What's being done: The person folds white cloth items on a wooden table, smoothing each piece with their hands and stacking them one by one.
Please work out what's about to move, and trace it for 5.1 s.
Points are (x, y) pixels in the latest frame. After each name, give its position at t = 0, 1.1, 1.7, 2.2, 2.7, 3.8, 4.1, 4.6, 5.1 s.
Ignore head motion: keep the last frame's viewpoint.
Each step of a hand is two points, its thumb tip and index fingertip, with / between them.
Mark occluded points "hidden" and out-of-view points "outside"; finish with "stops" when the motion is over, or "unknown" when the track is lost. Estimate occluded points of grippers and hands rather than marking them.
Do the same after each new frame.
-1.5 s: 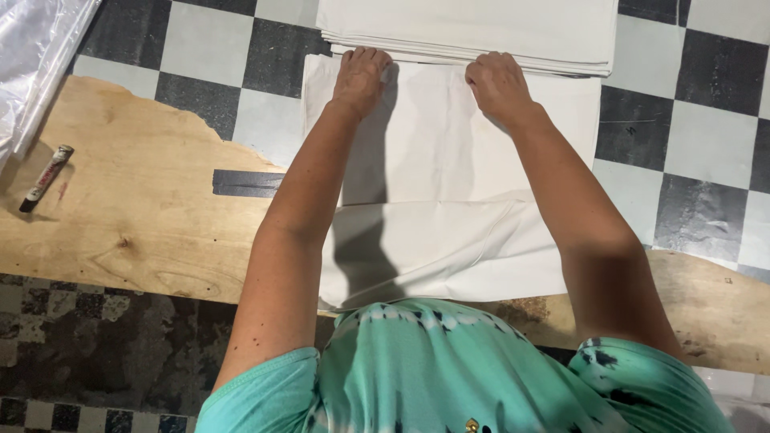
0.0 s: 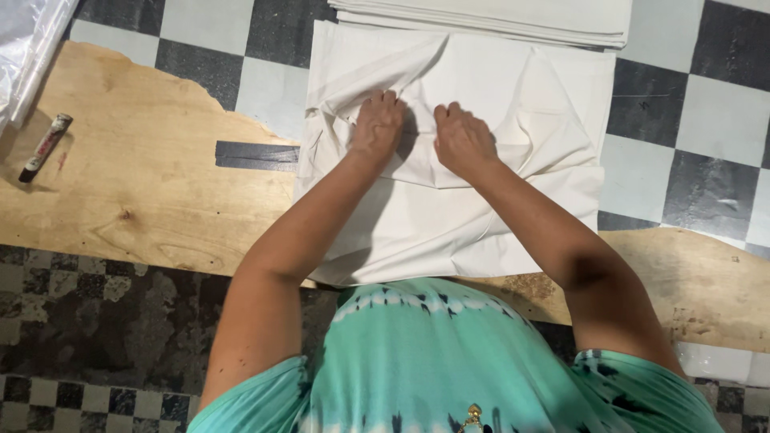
left hand: (392, 120)/(394, 109) (319, 100)/(313, 95) (323, 60)/(324, 58) (306, 44)/(301, 47) (319, 33)/(309, 27) (323, 137)/(293, 113) (320, 102)/(307, 76) (377, 90)/(382, 93) (386, 154)/(389, 140)
right hand: (441, 135)/(447, 123) (455, 131)/(450, 122) (347, 112)/(345, 106) (545, 114)/(576, 117) (623, 84)/(637, 80) (510, 67)/(510, 57) (467, 73)/(474, 63) (462, 116)/(470, 110) (462, 159)/(468, 151)

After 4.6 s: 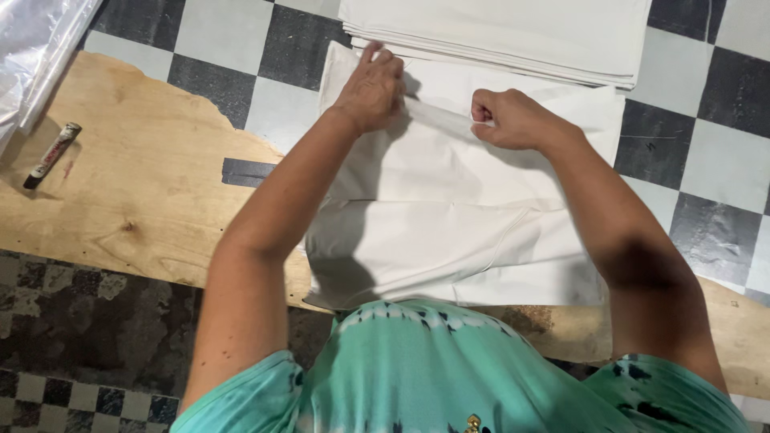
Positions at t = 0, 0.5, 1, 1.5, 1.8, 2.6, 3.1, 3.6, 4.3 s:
left hand: (393, 99)/(398, 101) (397, 161)/(401, 148) (364, 146)/(376, 114) (341, 75)/(340, 63) (333, 67)/(343, 70) (342, 58)/(335, 50) (350, 10)/(348, 22) (333, 36)/(331, 19) (365, 83)/(347, 47)
right hand: (476, 127)/(484, 123) (473, 170)/(479, 163) (438, 155)/(441, 155) (385, 147)/(374, 137) (389, 117)/(382, 118) (623, 102)/(638, 100) (628, 101)/(640, 95) (633, 103)/(642, 88) (553, 114)/(585, 80)

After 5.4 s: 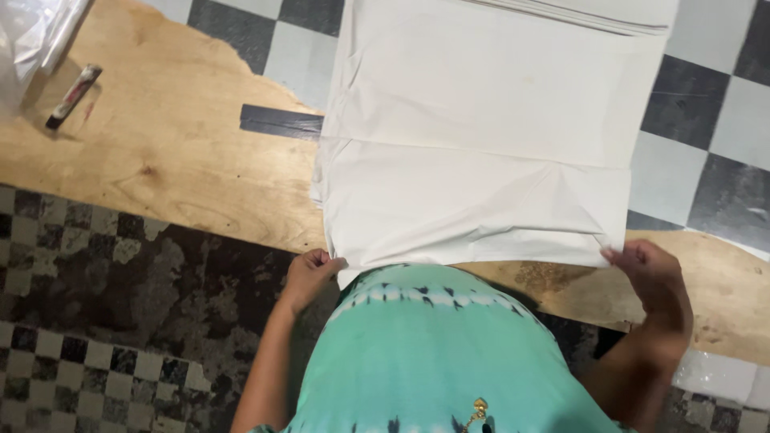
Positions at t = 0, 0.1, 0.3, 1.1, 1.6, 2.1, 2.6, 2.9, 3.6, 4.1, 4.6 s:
white cloth pillowcase: (481, 142) (483, 134) (485, 131) (475, 120) (482, 119) (477, 111) (494, 103) (494, 103) (497, 130) (515, 134) (510, 83)
left hand: (343, 261)/(331, 268) (341, 264)/(328, 267) (340, 273)/(327, 261) (337, 159)/(331, 163) (337, 163)/(329, 170) (333, 161)/(326, 167) (377, 82)/(373, 47) (400, 71)/(379, 32) (371, 235)/(358, 234) (358, 207)/(358, 206) outside
right hand: (611, 250)/(618, 257) (624, 250)/(629, 257) (622, 182)/(624, 173) outside (376, 76)/(365, 36) (366, 131)/(360, 89) (375, 73)/(381, 30) (559, 69)/(595, 31) (629, 212)/(636, 217) (717, 228)/(720, 204) (720, 33)/(686, 43)

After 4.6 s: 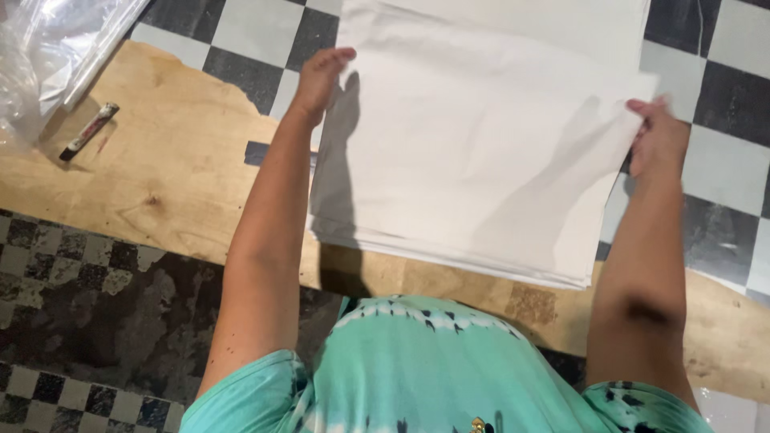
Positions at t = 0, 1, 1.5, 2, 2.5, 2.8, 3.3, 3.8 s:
white cloth pillowcase: (475, 142) (462, 151) (460, 154) (468, 170) (468, 170) (468, 170) (468, 170) (480, 166)
left hand: (345, 59)/(353, 53) (306, 205)/(301, 204) (307, 210)/(293, 202) (365, 196)/(353, 175) (381, 201)/(361, 168) (405, 123)/(395, 92) (394, 145)/(381, 108) (343, 245)/(349, 233)
right hand: (659, 99)/(632, 106) (575, 251)/(583, 250) (591, 244)/(591, 253) (468, 206)/(479, 179) (545, 191)/(595, 177) (416, 165)/(426, 131) (522, 183)/(553, 152) (595, 272)/(606, 277)

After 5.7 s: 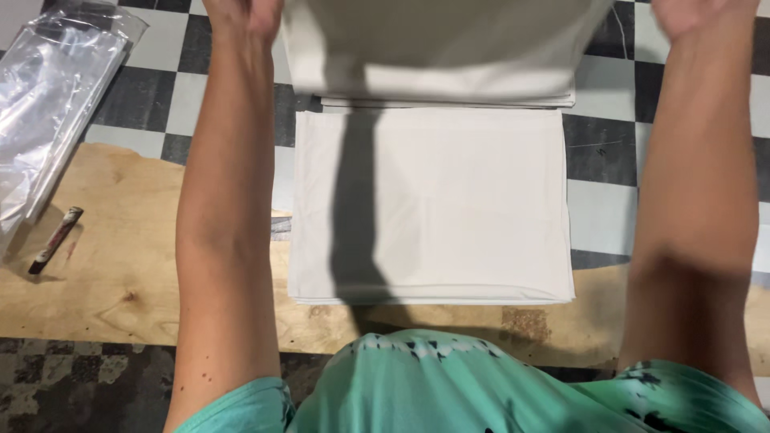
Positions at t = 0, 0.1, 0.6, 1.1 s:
white cloth pillowcase: (439, 36) outside (441, 9) (448, 22)
left hand: outside outside/(275, 3) (311, 56)/(303, 68) (316, 64)/(307, 73)
right hand: outside outside (572, 57)/(585, 65) (564, 73)/(582, 76)

